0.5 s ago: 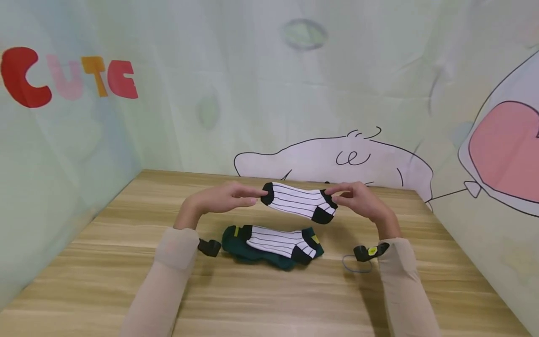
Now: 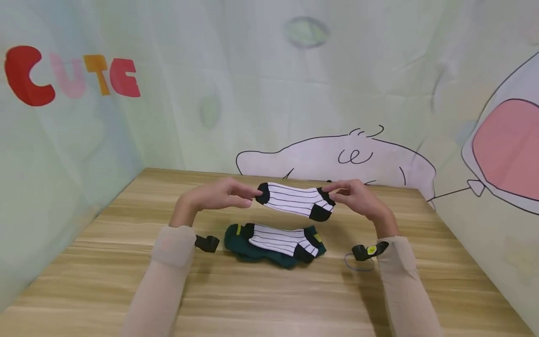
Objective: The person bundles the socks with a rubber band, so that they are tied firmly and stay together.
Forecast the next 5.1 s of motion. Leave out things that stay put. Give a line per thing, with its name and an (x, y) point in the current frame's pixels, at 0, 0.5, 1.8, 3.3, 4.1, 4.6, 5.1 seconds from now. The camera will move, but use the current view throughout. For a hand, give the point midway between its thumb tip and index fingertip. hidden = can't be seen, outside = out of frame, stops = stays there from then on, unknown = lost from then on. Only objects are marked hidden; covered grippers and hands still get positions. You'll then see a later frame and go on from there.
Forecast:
white striped sock with black toe and heel: (295, 200) (286, 197) (285, 207) (283, 229) (281, 237) stops
left hand: (247, 199) (237, 192) (237, 201) (238, 219) (234, 227) (234, 234) (233, 235)
right hand: (315, 193) (309, 190) (307, 195) (302, 219) (302, 229) (303, 235) (303, 235)

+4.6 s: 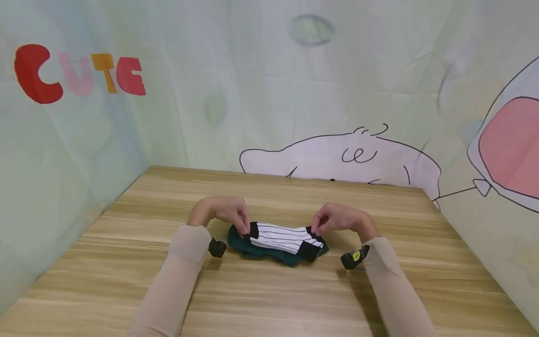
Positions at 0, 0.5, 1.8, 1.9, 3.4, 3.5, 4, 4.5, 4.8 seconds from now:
white striped sock with black toe and heel: (283, 238) (282, 238) (269, 230) (265, 230) (255, 230) stops
stack of dark green and striped socks: (277, 252) (276, 252) (263, 243) (259, 243) (249, 242) stops
left hand: (237, 231) (237, 232) (223, 223) (220, 222) (216, 218) (218, 216) (232, 211) (245, 212) (252, 214)
right hand: (306, 233) (306, 234) (288, 226) (285, 226) (278, 222) (279, 221) (283, 217) (288, 215) (292, 215)

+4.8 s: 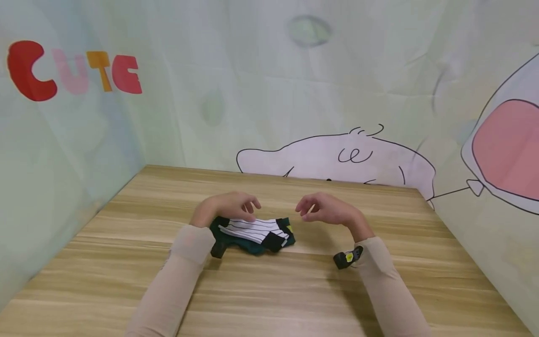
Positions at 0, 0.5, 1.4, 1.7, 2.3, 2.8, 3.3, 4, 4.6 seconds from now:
left hand: (249, 214) (255, 220) (262, 222) (263, 220) (264, 221) (264, 222) (264, 224) stops
right hand: (289, 215) (295, 217) (311, 228) (320, 235) (329, 244) (335, 250) (336, 252) (334, 250) (331, 245)

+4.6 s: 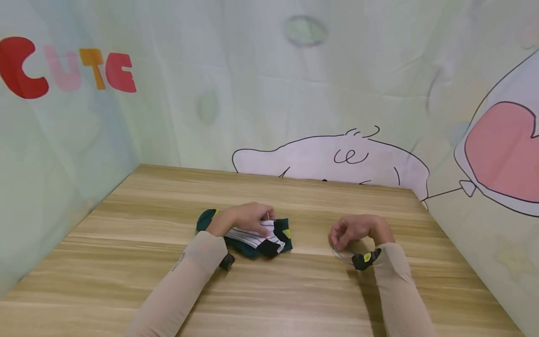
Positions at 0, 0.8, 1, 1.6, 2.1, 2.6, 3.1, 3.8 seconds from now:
white striped sock with black toe and heel: (253, 238) (250, 243) (251, 242) (252, 235) (252, 232) (253, 228) (257, 219) (260, 216)
stack of dark green and striped socks: (247, 246) (245, 252) (246, 251) (250, 246) (250, 242) (252, 238) (257, 229) (260, 225)
thin blue rubber band: (346, 252) (340, 245) (339, 242) (333, 235) (329, 229) (325, 221) (325, 207) (324, 197)
left hand: (261, 228) (264, 236) (264, 235) (266, 223) (268, 215) (268, 209) (268, 195) (267, 191)
right hand: (327, 246) (322, 238) (321, 234) (318, 225) (318, 219) (316, 211) (315, 198) (318, 193)

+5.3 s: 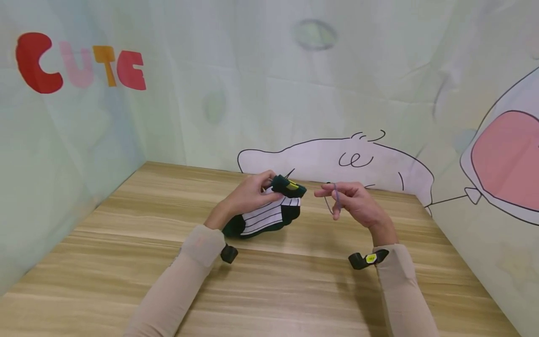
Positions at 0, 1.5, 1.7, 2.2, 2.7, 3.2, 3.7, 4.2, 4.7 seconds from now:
white striped sock with black toe and heel: (265, 216) (266, 210) (266, 208) (266, 204) (266, 203) (267, 205) (266, 209) (263, 215) (262, 223)
stack of dark green and striped socks: (266, 225) (268, 220) (268, 217) (268, 212) (268, 212) (270, 213) (269, 218) (266, 222) (265, 229)
thin blue rubber band: (332, 199) (322, 188) (321, 186) (309, 176) (298, 178) (298, 180) (294, 182) (291, 185) (287, 190)
left hand: (271, 191) (270, 184) (267, 180) (263, 175) (263, 174) (265, 175) (270, 180) (273, 185) (273, 194)
right hand: (315, 191) (302, 179) (300, 179) (285, 177) (276, 176) (276, 177) (273, 180) (270, 184) (265, 189)

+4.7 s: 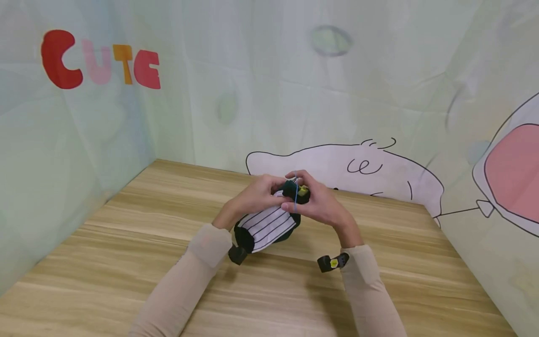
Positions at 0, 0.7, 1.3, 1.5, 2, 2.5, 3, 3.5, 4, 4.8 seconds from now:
white striped sock with black toe and heel: (269, 225) (269, 229) (269, 227) (270, 226) (271, 227) (275, 221) (284, 208) (291, 194) stops
stack of dark green and striped socks: (272, 231) (271, 235) (272, 233) (272, 233) (273, 233) (277, 228) (286, 214) (294, 202) stops
thin blue rubber band: (296, 193) (289, 197) (294, 195) (297, 194) (301, 194) (299, 186) (300, 178) (299, 173) (301, 177) (304, 184)
left hand: (282, 196) (282, 205) (286, 194) (288, 192) (289, 187) (285, 176) (282, 168) (280, 166) (284, 171) (285, 178)
right hand: (274, 191) (270, 196) (275, 191) (277, 188) (279, 189) (282, 193) (293, 181) (306, 172) stops

